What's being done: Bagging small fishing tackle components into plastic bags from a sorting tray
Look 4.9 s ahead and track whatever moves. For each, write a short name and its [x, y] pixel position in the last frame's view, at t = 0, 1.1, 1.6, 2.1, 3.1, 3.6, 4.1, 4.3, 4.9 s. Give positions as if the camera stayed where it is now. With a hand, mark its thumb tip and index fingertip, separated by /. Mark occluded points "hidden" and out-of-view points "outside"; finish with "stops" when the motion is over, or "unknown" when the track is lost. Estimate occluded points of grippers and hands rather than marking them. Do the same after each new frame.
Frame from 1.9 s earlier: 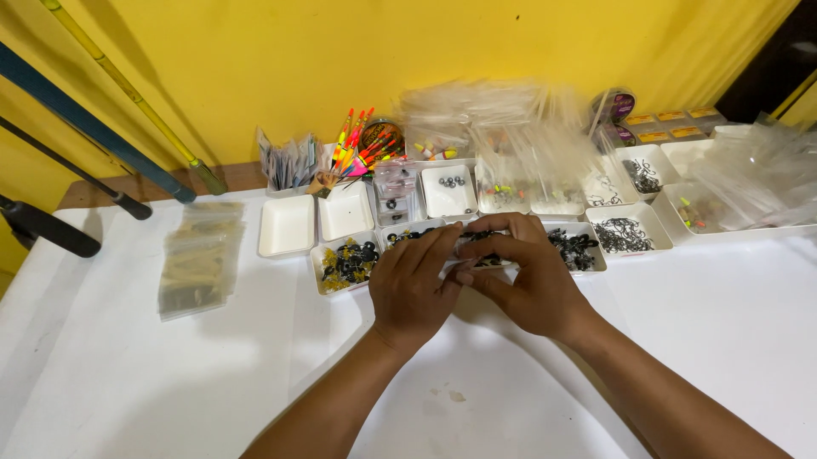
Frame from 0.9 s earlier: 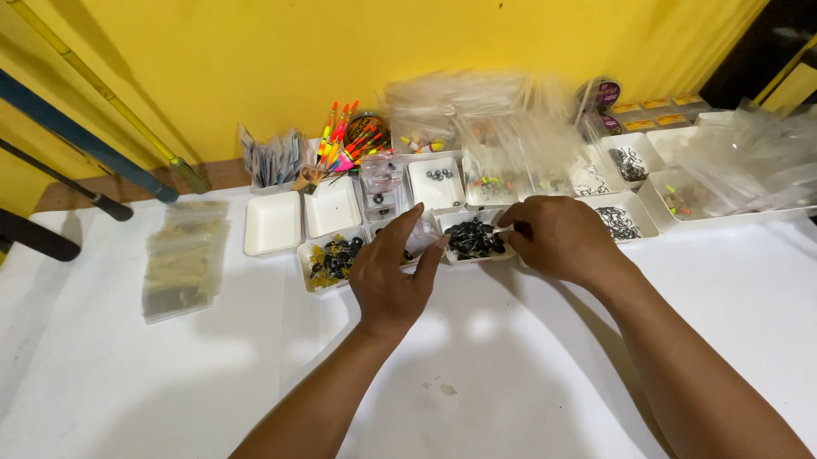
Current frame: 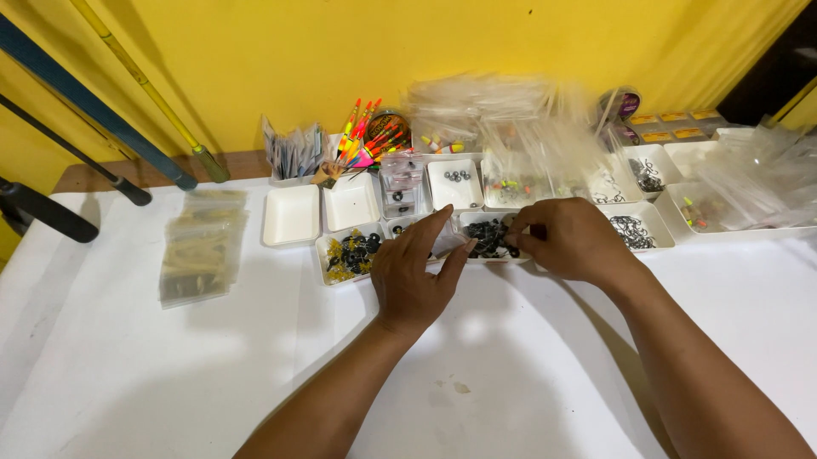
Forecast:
small clear zip bag with white insert: [447, 238] [454, 243] [459, 246] [464, 249] [458, 243] [457, 242] [459, 243] [458, 243] [465, 245]
black ring tackle component: hidden [507, 212] [495, 230] [477, 241] [472, 239] [470, 239] [465, 239] [464, 239] hidden
left hand: [468, 242]/[451, 209] [472, 246]/[461, 214] [475, 250]/[466, 216] [478, 252]/[471, 220] [466, 250]/[461, 217] [468, 249]/[459, 217] [467, 250]/[461, 217] [468, 250]/[459, 217] [479, 255]/[467, 220]
right hand: [520, 239]/[516, 237] [518, 216]/[519, 216] [499, 234]/[498, 233] [486, 246]/[482, 244] [483, 249]/[476, 232] [483, 248]/[480, 236] [481, 250]/[473, 236] [482, 248]/[478, 228] [484, 244]/[482, 243]

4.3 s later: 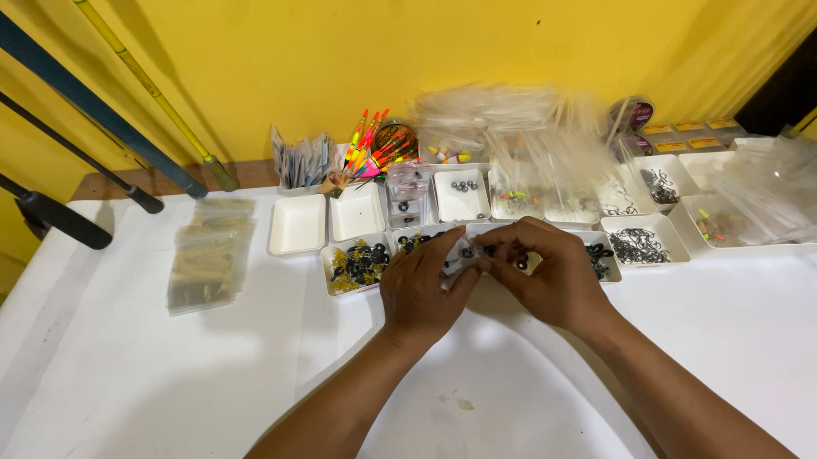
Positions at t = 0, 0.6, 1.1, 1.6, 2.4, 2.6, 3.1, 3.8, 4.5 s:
small clear zip bag with white insert: [461, 256] [468, 258] [466, 220] [402, 207] [402, 204] [402, 202] stops
black ring tackle component: [467, 252] hidden hidden hidden [404, 208] stops
left hand: [472, 263]/[463, 229] [483, 268]/[471, 232] [496, 295]/[459, 310] [516, 322]/[471, 329] [507, 325]/[466, 329] [506, 325]/[464, 330] [494, 292]/[457, 308] [334, 154]/[310, 145] [298, 151]/[294, 152]
right hand: [486, 261]/[481, 242] [488, 257]/[485, 256] [492, 217]/[492, 212] [425, 213]/[417, 211] [413, 216]/[405, 194] [420, 214]/[408, 195] [489, 230]/[483, 210] [522, 250]/[515, 230] [518, 248]/[511, 230]

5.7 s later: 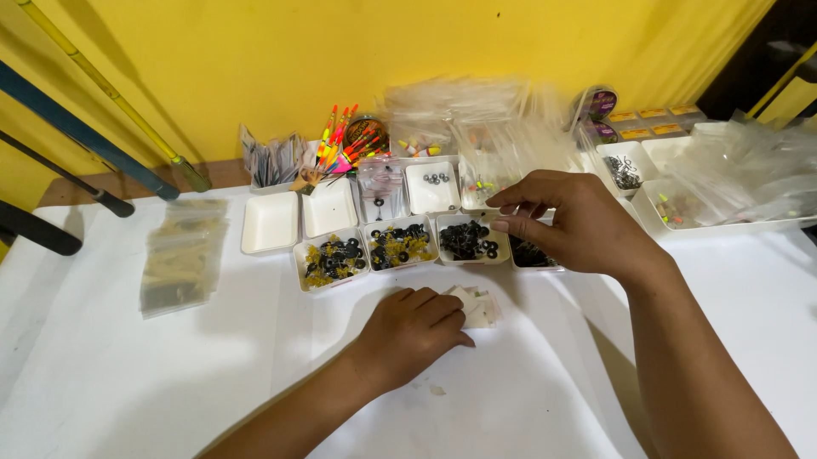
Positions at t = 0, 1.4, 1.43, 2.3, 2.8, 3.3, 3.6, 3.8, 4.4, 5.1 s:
small clear zip bag with white insert: hidden [477, 264] [476, 263] [434, 234] [456, 256] [455, 254] [453, 254] [451, 259] [453, 259] [457, 257]
left hand: [474, 330]/[447, 328] [464, 260]/[466, 252] [465, 257]/[466, 248] [441, 235]/[429, 218] [469, 272]/[447, 228] [464, 266]/[452, 232] [460, 263]/[446, 231] [459, 264]/[449, 233] [463, 264]/[456, 237] [464, 266]/[459, 239]
right hand: [498, 224]/[493, 207] [496, 271]/[489, 263] [495, 270]/[491, 261] [458, 260]/[459, 258] [492, 256]/[485, 246] [486, 251]/[482, 249] [483, 258]/[476, 257] [480, 264]/[475, 260] stops

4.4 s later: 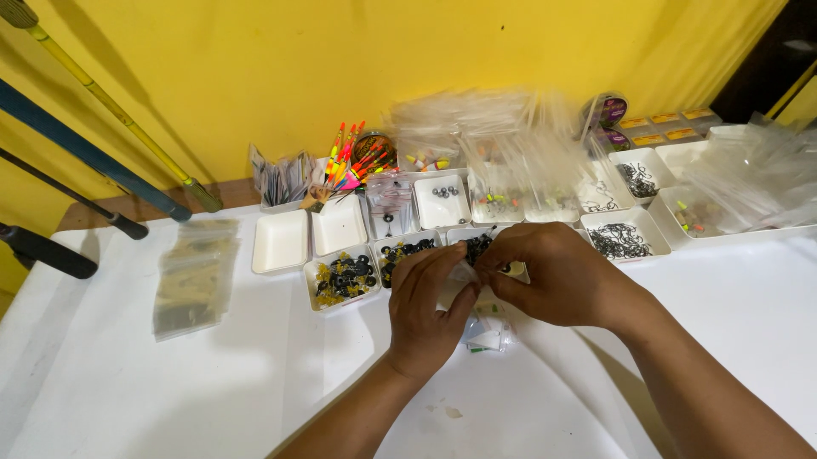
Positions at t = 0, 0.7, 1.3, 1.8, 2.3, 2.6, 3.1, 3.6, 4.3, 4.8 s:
small clear zip bag with white insert: [462, 274] [467, 272] [463, 249] [458, 261] [455, 258] [460, 266] [466, 263] [471, 267] [472, 271] [433, 253]
left hand: [473, 278]/[464, 251] [474, 280]/[468, 253] [466, 275]/[441, 260] [451, 268]/[453, 277] [447, 264]/[451, 272] [453, 266]/[460, 274] [463, 279]/[462, 274] [467, 275]/[465, 244] [475, 277]/[468, 248] [447, 257]/[427, 233]
right hand: [489, 279]/[484, 278] [490, 281]/[483, 276] [495, 259]/[501, 261] [466, 277]/[472, 276] [464, 281]/[463, 264] [476, 276]/[463, 258] [489, 258]/[472, 245] [487, 268]/[479, 254] [489, 265]/[486, 252] [528, 245]/[526, 240]

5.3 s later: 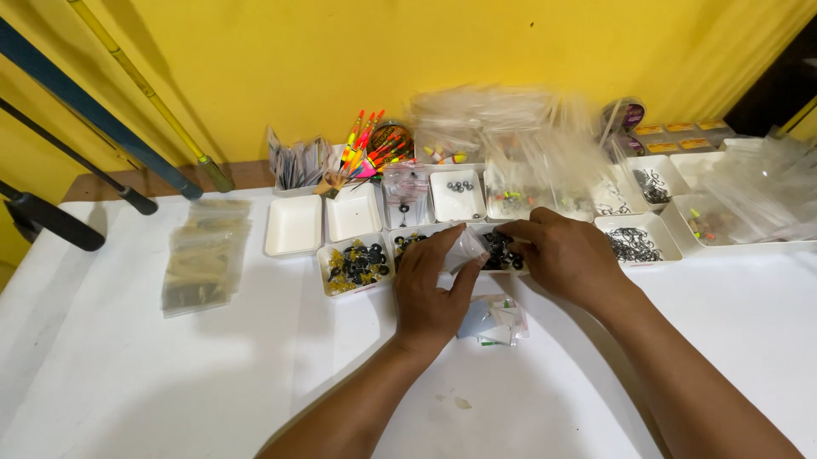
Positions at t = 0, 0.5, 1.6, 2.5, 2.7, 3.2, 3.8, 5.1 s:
black ring tackle component: hidden hidden [509, 227] [503, 228] [500, 233] [496, 236] [486, 240] [473, 248]
right hand: [520, 248]/[508, 234] [522, 247]/[520, 241] [520, 233]/[522, 227] [517, 235]/[518, 231] [513, 239]/[515, 235] [508, 240]/[509, 236] [499, 242]/[501, 239] [491, 251]/[483, 230]

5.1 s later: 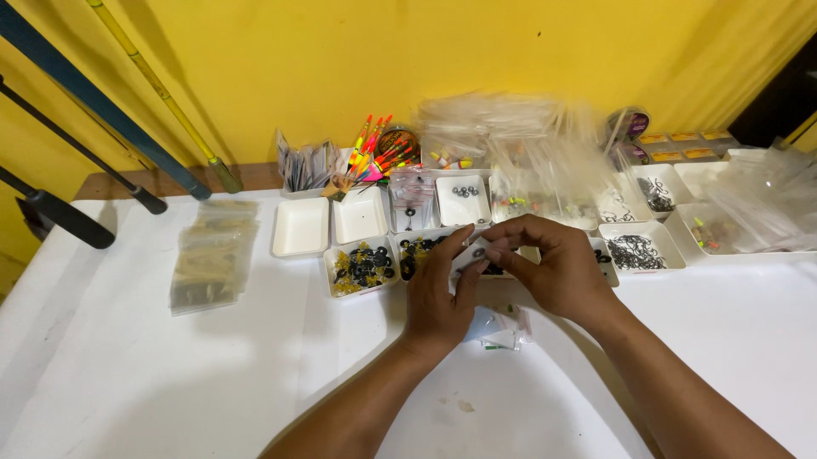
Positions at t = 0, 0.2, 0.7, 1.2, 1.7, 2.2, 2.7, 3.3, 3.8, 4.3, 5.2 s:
small clear zip bag with white insert: [471, 255] [475, 257] [428, 212] [404, 208] [412, 206] stops
small zip bag with blue card: [481, 324] [481, 324] hidden hidden hidden hidden [487, 307] [473, 296] [465, 264] [493, 239] [489, 244]
black ring tackle component: [479, 252] [483, 255] [438, 207] [426, 213] [415, 219] stops
left hand: [477, 261]/[470, 225] [481, 263]/[472, 229] [521, 304]/[482, 324] [521, 314]/[484, 328] [501, 292]/[481, 305] [512, 340]/[503, 296] [509, 308]/[511, 283] [475, 259]/[484, 244] [474, 253]/[474, 247] [490, 267]/[491, 267] [482, 264]/[487, 269]
right hand: [497, 256]/[489, 235] [495, 258]/[487, 247] [451, 200]/[445, 190] [420, 212]/[425, 212] [446, 207]/[444, 188] [529, 237]/[530, 217] [537, 248]/[538, 225] [500, 278]/[490, 277] [526, 244]/[530, 245] [503, 269]/[509, 266] [497, 268]/[505, 265]

